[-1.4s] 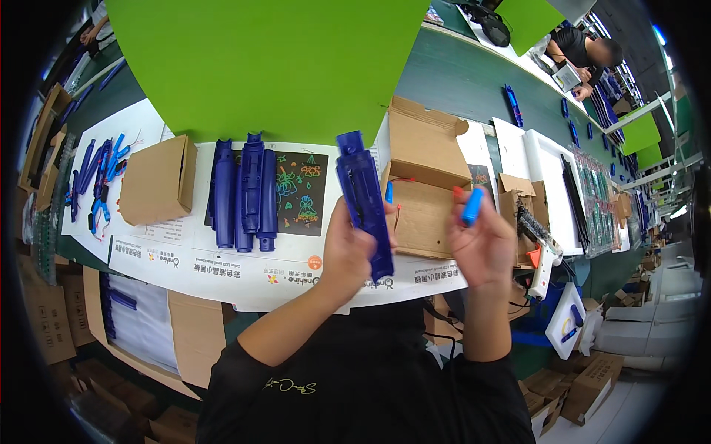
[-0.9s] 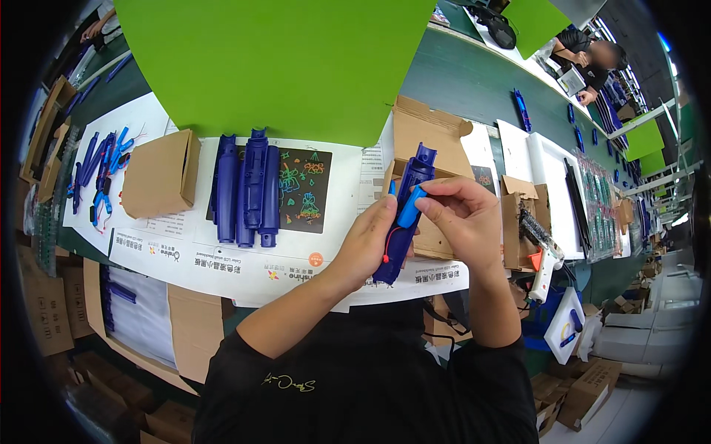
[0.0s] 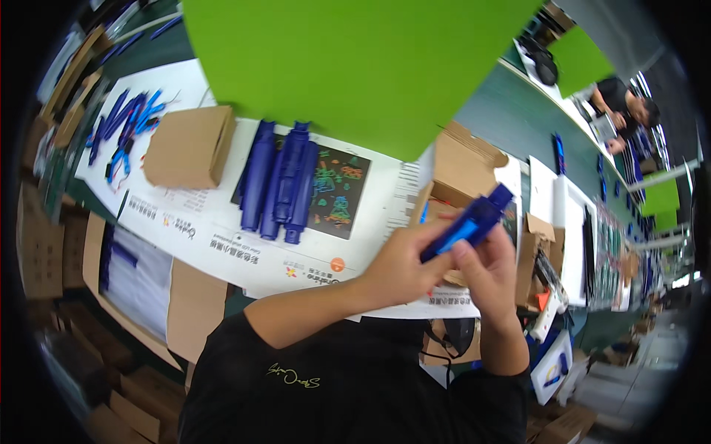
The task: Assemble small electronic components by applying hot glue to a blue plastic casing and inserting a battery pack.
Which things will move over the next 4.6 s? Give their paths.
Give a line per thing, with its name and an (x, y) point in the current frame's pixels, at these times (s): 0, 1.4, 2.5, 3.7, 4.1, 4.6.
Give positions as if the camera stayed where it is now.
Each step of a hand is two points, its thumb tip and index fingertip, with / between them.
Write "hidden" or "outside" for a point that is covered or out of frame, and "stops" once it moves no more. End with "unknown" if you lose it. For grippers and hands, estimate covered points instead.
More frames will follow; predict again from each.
blue plastic casing: (467, 225) (559, 153) stops
blue plastic casing: (291, 173) (367, 232) (396, 248) (401, 244) stops
blue battery pack with red wire: (458, 235) (560, 150) stops
white hot glue gun: (552, 289) (560, 278) (522, 275) (497, 291) (516, 272) (520, 267)
left hand: (459, 255)/(464, 231) (356, 204)/(389, 219) (389, 219)/(413, 235) (397, 218)/(416, 236) (400, 224)/(416, 241) (399, 223)/(413, 241)
right hand: (465, 243)/(466, 208) (547, 308)/(556, 308) (507, 330)/(500, 306) (488, 339)/(485, 311) (499, 322)/(495, 299) (509, 318)/(503, 283)

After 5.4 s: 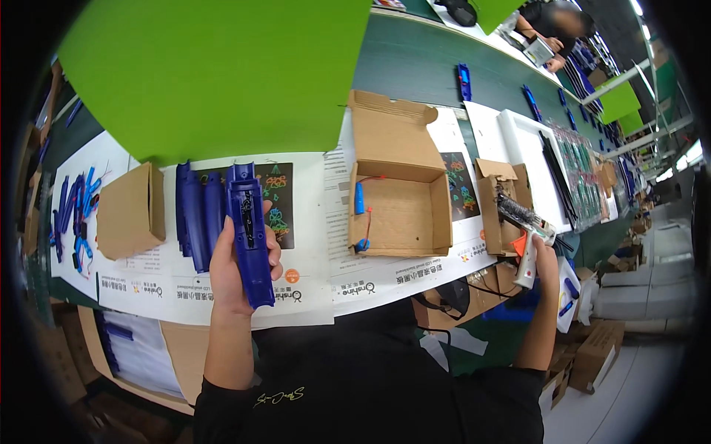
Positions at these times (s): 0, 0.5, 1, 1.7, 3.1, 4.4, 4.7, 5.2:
blue plastic casing: (250, 234) (266, 240) (299, 241) (315, 245) (338, 250) (388, 206) (407, 56) (422, 72)
blue plastic casing: (235, 218) (235, 218) (235, 218) (235, 218) (235, 218) (235, 218) (232, 224) (267, 168)
blue battery pack with red wire: (359, 199) (359, 199) (370, 220) (350, 249) (346, 232) (393, 216) (406, 155) (423, 68)
left hand: (225, 215)/(264, 202) (246, 214)/(288, 205) (306, 216)/(329, 214) (352, 240)/(347, 221) (324, 219)/(359, 233) (398, 239)/(381, 186) (240, 201)/(214, 183) (286, 193)/(237, 162)
right hand: (536, 235)/(529, 251) (384, 195)/(389, 186) (380, 220)/(377, 205) (373, 252)/(364, 242) (353, 220)/(350, 206) (405, 184)/(395, 167) (406, 48)/(411, 55) (396, 80)/(379, 90)

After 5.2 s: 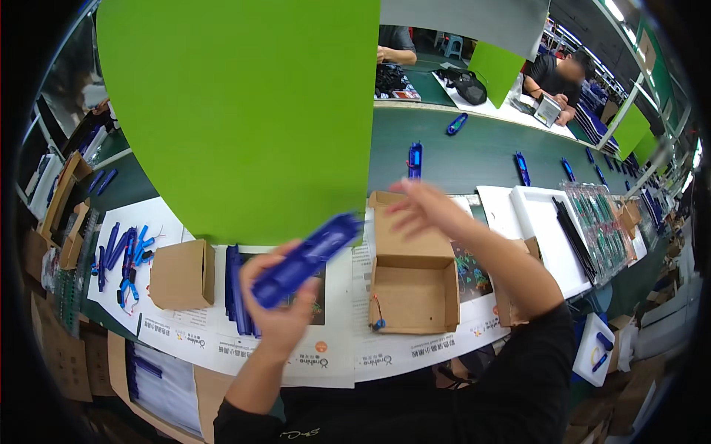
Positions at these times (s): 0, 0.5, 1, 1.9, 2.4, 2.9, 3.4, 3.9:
blue plastic casing: (307, 260) (424, 333) (325, 312) (342, 313) (349, 313) stops
white hot glue gun: (539, 291) (539, 291) (555, 279) (468, 305) (422, 303) (420, 313) (417, 315) (411, 312)
left hand: (320, 279)/(285, 254) (393, 323)/(414, 330) (307, 310)/(331, 310) (323, 309)/(352, 309) (331, 310)/(356, 316) stops
right hand: (411, 182)/(400, 190) (472, 292)/(470, 279) (550, 310)/(558, 307) (474, 358)/(467, 326) (432, 350)/(424, 338) (432, 358)/(426, 342) (434, 359)/(426, 339) (434, 354)/(429, 334)

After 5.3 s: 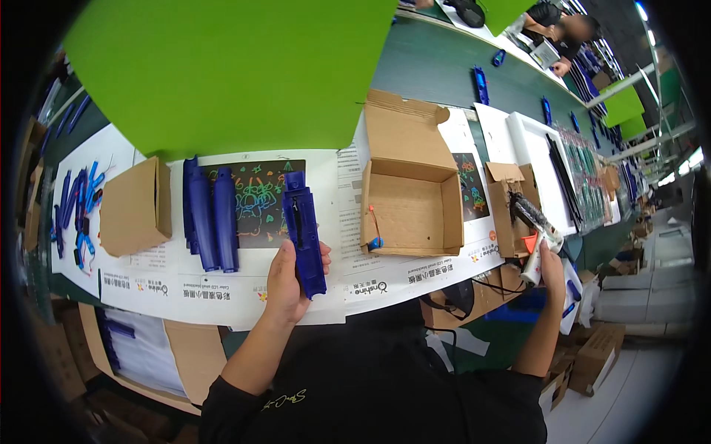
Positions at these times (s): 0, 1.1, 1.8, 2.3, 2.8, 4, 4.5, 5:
blue plastic casing: (303, 234) (341, 232) (360, 235) (371, 233) (373, 256) (417, 80) (450, 81) (450, 81)
blue battery pack with red wire: (375, 243) (365, 257) (384, 256) (368, 246) (368, 246) (421, 75) (458, 79) (458, 79)
empty cardboard box: (412, 202) (412, 202) (412, 202) (412, 202) (412, 202) (412, 202) (428, 218) (189, 394)
left hand: (284, 237)/(313, 229) (362, 252)/(355, 241) (384, 281)/(370, 248) (396, 278)/(381, 239) (371, 260)/(380, 255) (191, 263)/(183, 241) (372, 225)/(363, 195) (186, 402)/(157, 383)
right hand: (548, 243)/(539, 261) (399, 270)/(387, 241) (392, 249)/(387, 234) (370, 243)/(370, 228) (378, 246)/(373, 232) (435, 58)/(443, 61) unknown

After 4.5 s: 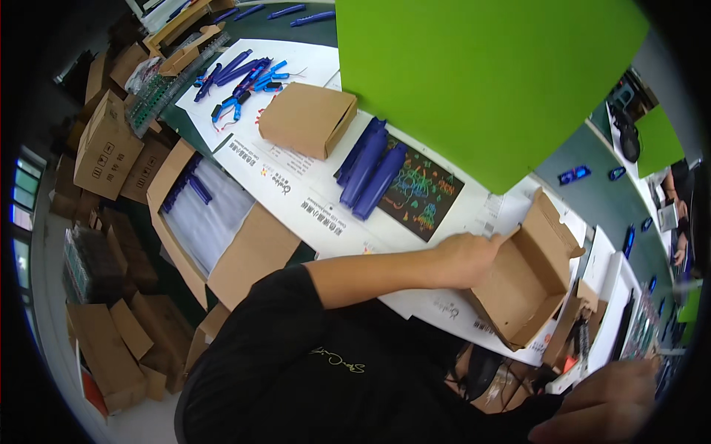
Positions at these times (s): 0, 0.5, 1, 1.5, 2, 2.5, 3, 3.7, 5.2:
empty cardboard box: (522, 280) (242, 279) (435, 369) outside (515, 399) (509, 384) hidden hidden hidden
cardboard box full of batteries: (308, 120) (308, 120) (308, 120) (308, 120) (308, 120) (308, 120) (308, 129) (306, 126) (527, 220)
left hand: (478, 263)/(485, 237) (223, 281)/(212, 249) (316, 304)/(316, 255) (453, 393)/(489, 354) (318, 223)/(324, 205) (252, 173)/(250, 138) (276, 151)/(296, 131) (276, 106)/(282, 108) (527, 195)/(523, 178)

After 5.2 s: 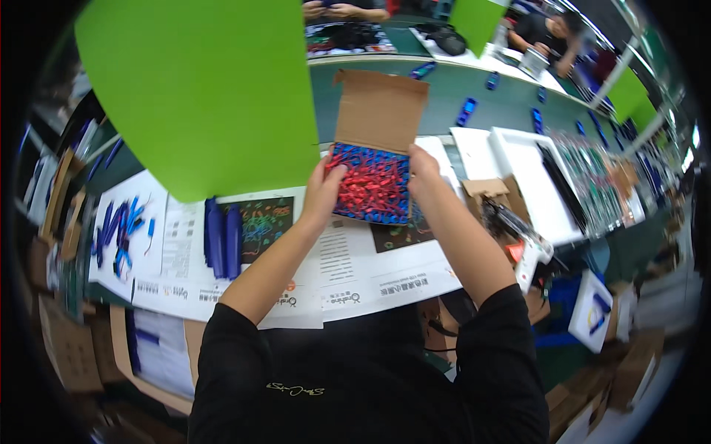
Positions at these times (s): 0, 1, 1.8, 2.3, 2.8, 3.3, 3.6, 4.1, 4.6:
blue plastic casing: (233, 241) (237, 246) (321, 275) (324, 277) (334, 280) stops
white hot glue gun: (522, 233) (522, 233) (525, 226) (559, 221) (490, 250) (367, 251) (368, 282) (371, 284) (389, 255)
cardboard box full of batteries: (371, 180) (357, 185) stops
left hand: (340, 166)/(336, 154) (243, 238)/(230, 224) (299, 265)/(314, 256) (302, 266)/(317, 258) (319, 263)/(342, 267) stops
right hand: (406, 145)/(400, 144) (550, 246)/(552, 258) (538, 248)/(537, 252) (546, 256)/(550, 239) (520, 310)/(516, 278) (409, 305)/(404, 290) (411, 331)/(405, 321) (412, 334)/(400, 318) (421, 308)/(417, 295)

